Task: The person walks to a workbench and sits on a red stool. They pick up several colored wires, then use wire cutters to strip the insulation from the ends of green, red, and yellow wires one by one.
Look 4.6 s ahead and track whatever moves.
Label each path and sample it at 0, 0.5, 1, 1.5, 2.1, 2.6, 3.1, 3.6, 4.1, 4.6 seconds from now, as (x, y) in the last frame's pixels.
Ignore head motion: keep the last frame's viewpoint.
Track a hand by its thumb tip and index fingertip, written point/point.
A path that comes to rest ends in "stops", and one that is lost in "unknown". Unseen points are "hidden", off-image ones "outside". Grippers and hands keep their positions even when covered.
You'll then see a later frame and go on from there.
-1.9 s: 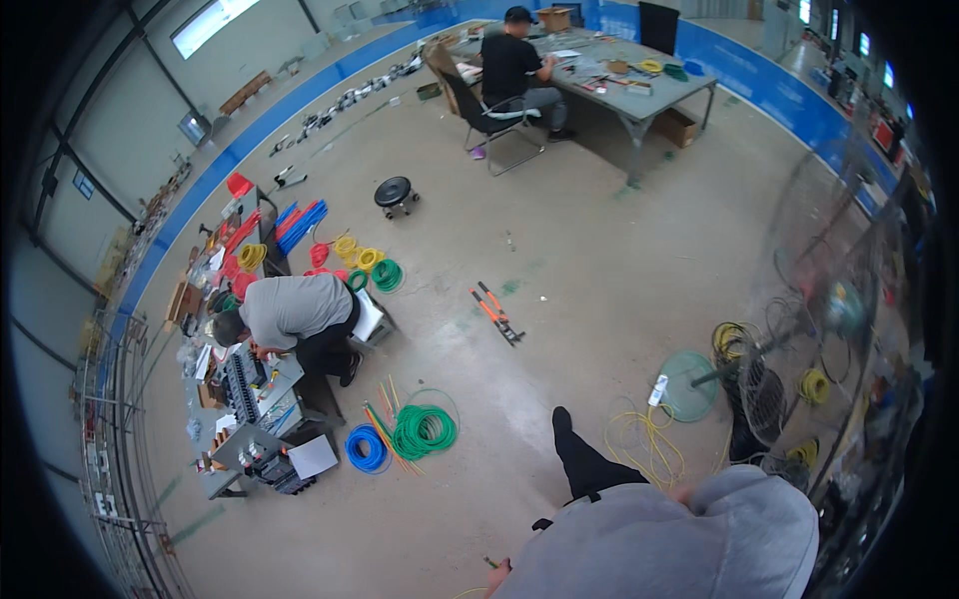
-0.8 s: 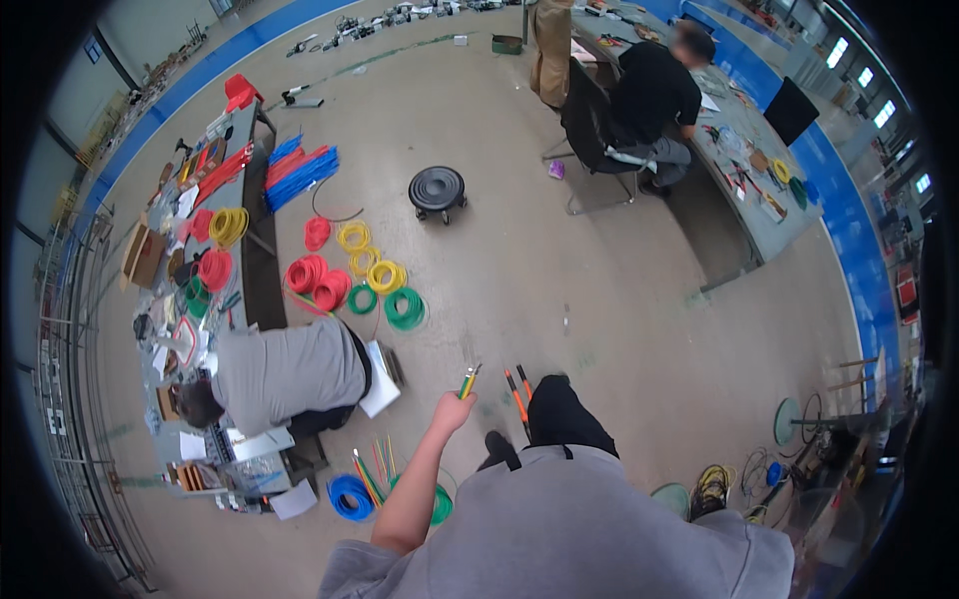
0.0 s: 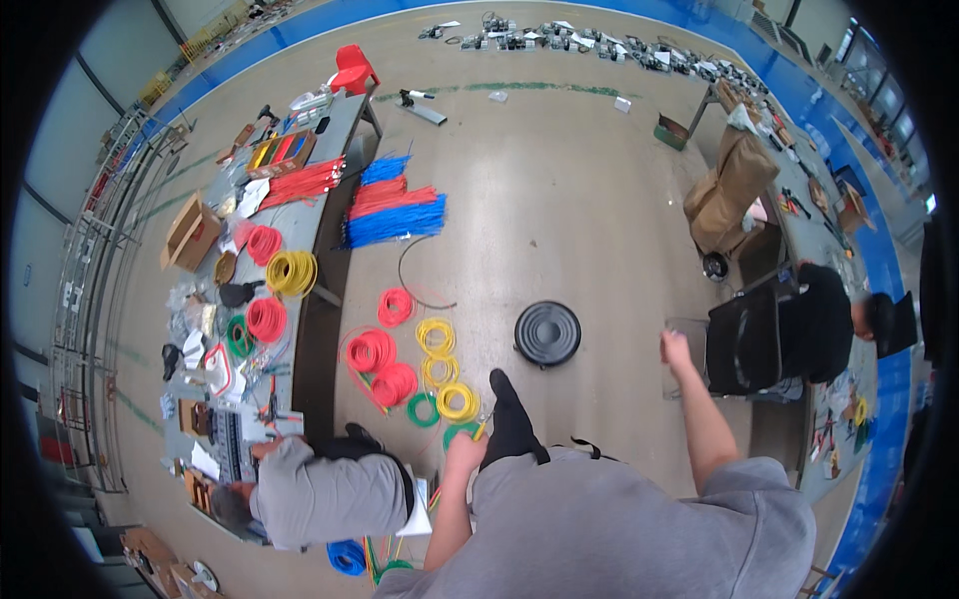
bundle of red, green and yellow wires: (468, 446) (405, 252) (424, 130) (412, 58) (398, 27) (370, 28) (345, 46) (339, 33) (333, 45) (327, 58)
left hand: (483, 436)/(473, 441) (441, 238)/(434, 246) (445, 118)/(438, 128) (440, 51)/(436, 57) (411, 21)/(407, 26) (370, 27)/(369, 32) (348, 42)/(349, 47) (346, 27)/(347, 27) (338, 36)/(342, 36) (327, 56)/(329, 55)
right hand: (662, 334)/(663, 349) (628, 343)/(625, 352) (530, 116)/(534, 125) (442, 39)/(446, 47) (416, 15)/(427, 19) (416, 9)/(418, 11) (417, 21)/(420, 19) (346, 23)/(353, 20) (317, 23)/(321, 23) (313, 73)/(312, 70)

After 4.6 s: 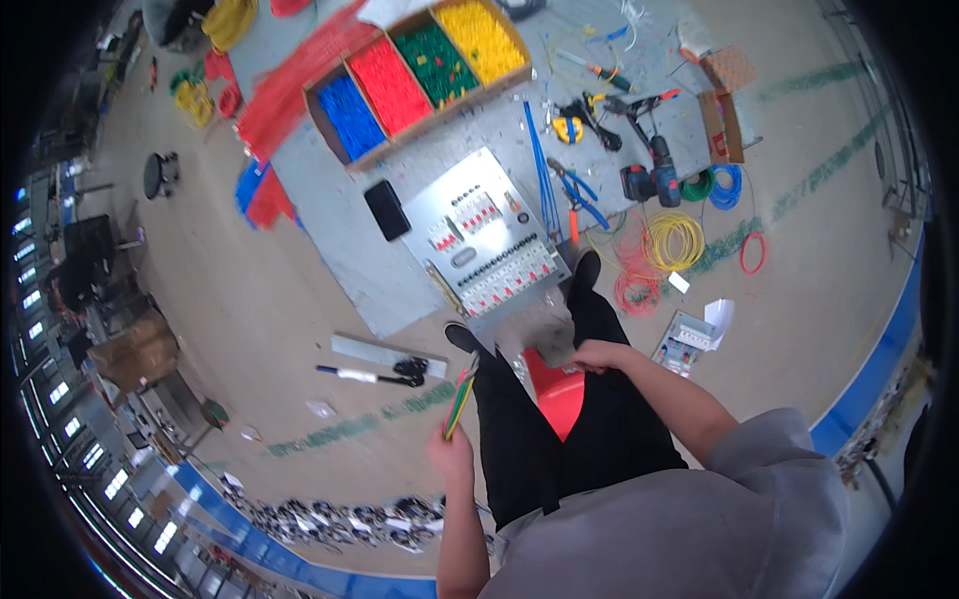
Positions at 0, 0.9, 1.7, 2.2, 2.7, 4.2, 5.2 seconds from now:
bundle of red, green and yellow wires: (456, 412) (563, 349) (573, 343) (583, 335) (596, 305) (608, 313) (589, 325)
red plastic stool with backrest: (557, 392) (575, 417) (569, 409) (571, 401) (571, 374) hidden hidden
left hand: (453, 420)/(453, 425) (492, 480)/(495, 481) (515, 451)/(519, 452) (498, 435)/(499, 436) (488, 388)/(483, 387) (505, 431)/(500, 431) (526, 436)/(514, 434)
right hand: (568, 360)/(584, 369) (564, 330)/(564, 347) (562, 335)/(565, 352) (564, 339)/(571, 352) (593, 296)/(596, 315) (606, 299)/(603, 314) (589, 305)/(593, 320)

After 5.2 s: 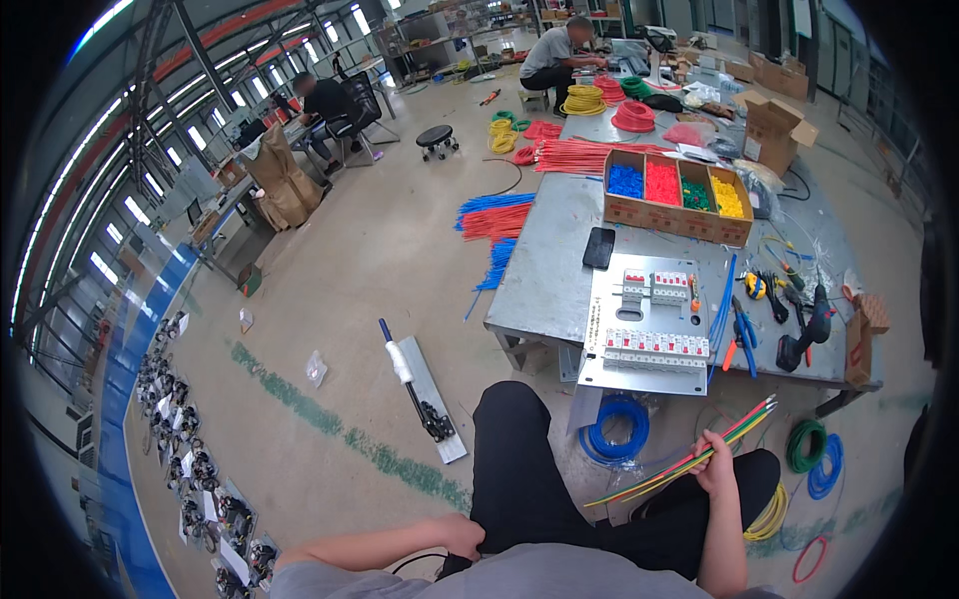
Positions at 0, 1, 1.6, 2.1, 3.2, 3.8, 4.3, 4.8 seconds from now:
bundle of red, green and yellow wires: (692, 460) (715, 392) (703, 383) (720, 369) (642, 364) (656, 371) (637, 362) (646, 347)
small yellow insulating sleeve: hidden hidden hidden hidden hidden hidden (700, 326) (707, 307)
small red insulating sleeve: hidden hidden hidden hidden hidden hidden (705, 331) (713, 314)
left hand: (475, 558)/(462, 545) (626, 520)/(621, 520) (609, 505)/(602, 514) (657, 508)/(646, 505) (644, 317)/(654, 323) (663, 326)/(668, 332) (651, 324)/(659, 331) (658, 327)/(662, 336)
right hand: (710, 430)/(702, 454) (749, 367)/(734, 384) (728, 346)/(720, 370) (757, 336)/(747, 357) (628, 383)/(635, 411) (649, 367)/(647, 394) (708, 322)/(694, 311) (707, 307)/(696, 302)

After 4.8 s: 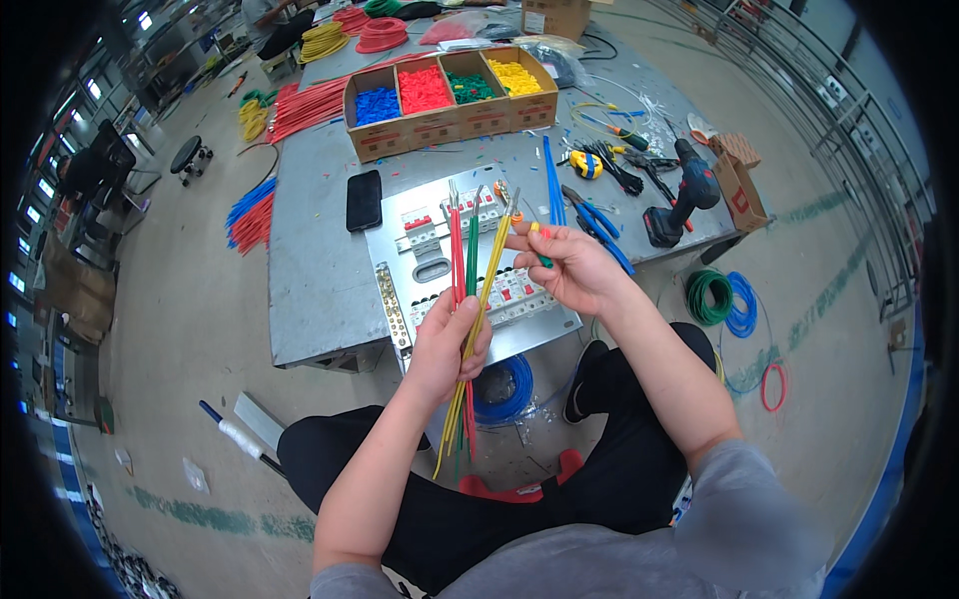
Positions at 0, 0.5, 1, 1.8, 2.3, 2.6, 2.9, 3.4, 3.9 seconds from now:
bundle of red, green and yellow wires: (468, 332) (477, 344) (480, 344) (475, 346) (483, 352) (480, 353) (484, 354) (485, 354) (495, 357)
small yellow insulating sleeve: (535, 228) (546, 212) (551, 214) (531, 230) (544, 243) (540, 245) (548, 243) (548, 251) (564, 246)
small red insulating sleeve: (547, 234) (559, 214) (567, 214) (561, 255) hidden hidden hidden hidden hidden
small green insulating sleeve: (545, 261) (560, 231) hidden hidden hidden hidden hidden hidden hidden
left hand: (470, 296)/(483, 304) (487, 314)/(502, 322) (488, 317)/(504, 330) (483, 320)/(500, 335) (496, 329)/(509, 341) (495, 329)/(507, 339) (498, 330)/(511, 341) (504, 335)/(511, 344) (497, 336)/(515, 356)
right hand: (535, 229)/(514, 227) (561, 205)/(536, 204) (551, 214)/(528, 224) (552, 218)/(519, 228) (546, 235)/(531, 251) (545, 235)/(532, 251) (560, 231)/(533, 246) (548, 245)/(550, 260) (581, 238)/(533, 235)

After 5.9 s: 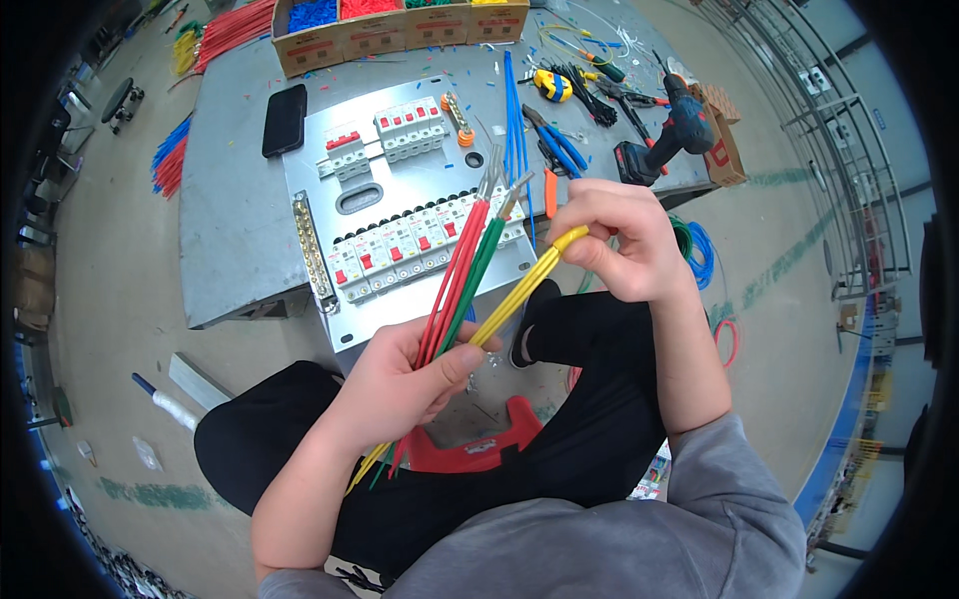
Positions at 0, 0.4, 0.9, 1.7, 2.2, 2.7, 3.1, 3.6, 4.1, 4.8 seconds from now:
bundle of red, green and yellow wires: (447, 341) (474, 346) (475, 332) (440, 327) (437, 318) (480, 340) (484, 340) (490, 357) (475, 356) (453, 346)
small yellow insulating sleeve: (571, 238) (599, 258) (602, 250) (515, 189) (511, 182) (569, 237) (576, 246) (590, 268) (550, 238) (465, 184)
small red insulating sleeve: hidden hidden (629, 246) (596, 180) (566, 155) (563, 151) (560, 161) hidden hidden (502, 188)
small green insulating sleeve: hidden hidden hidden (589, 192) (594, 192) (582, 190) (586, 205) hidden hidden (539, 219)
left hand: (480, 347)/(486, 347) (507, 349)/(508, 335) (509, 346)/(510, 335) (442, 278)/(468, 287) (437, 275)/(446, 286) (482, 310)/(503, 315) (490, 314)/(508, 327) (500, 329)/(513, 348) (511, 347)/(498, 365) (480, 310)/(490, 282)
right hand: (557, 255)/(556, 234) (571, 255)/(598, 286) (593, 270)/(595, 264) (596, 186)/(566, 153) (586, 149)/(548, 150) (577, 133)/(551, 139) (578, 142)/(552, 155) (547, 197)/(562, 218) (516, 187)/(529, 229) (517, 171)/(506, 199)

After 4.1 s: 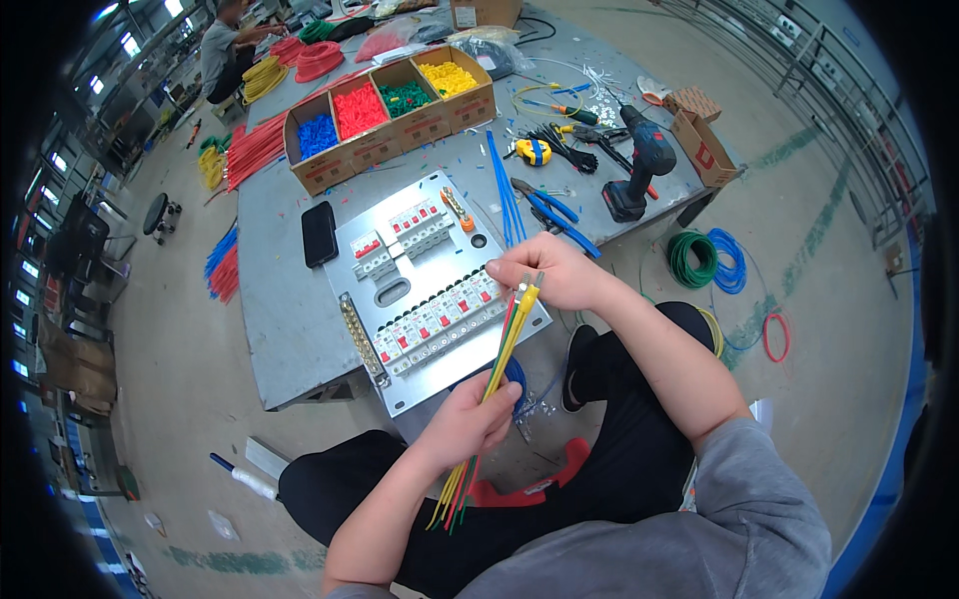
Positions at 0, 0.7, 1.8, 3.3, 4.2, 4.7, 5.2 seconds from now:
bundle of red, green and yellow wires: (485, 398) (470, 394) (474, 391) (463, 394) (482, 407) (496, 414) (487, 412)
small yellow insulating sleeve: (530, 297) (456, 271) (468, 283) (484, 277) (514, 296) (541, 311) (511, 303)
small red insulating sleeve: hidden (483, 268) (514, 286) (462, 283) (520, 302) (549, 317) (523, 310)
small green insulating sleeve: hidden (518, 284) hidden (492, 255) (493, 276) (531, 294) hidden
left hand: (515, 388)/(508, 404) (485, 363)/(494, 341) (490, 380)/(507, 367) (457, 349)/(472, 353) (479, 366)/(497, 379) (493, 375)/(529, 388) (479, 366)/(520, 380)
right hand: (489, 266)/(512, 293) (492, 251)/(489, 275) (514, 290)/(490, 288) (503, 248)/(488, 249) (501, 272)/(485, 270) (528, 295)/(522, 293) (486, 306)/(529, 320)

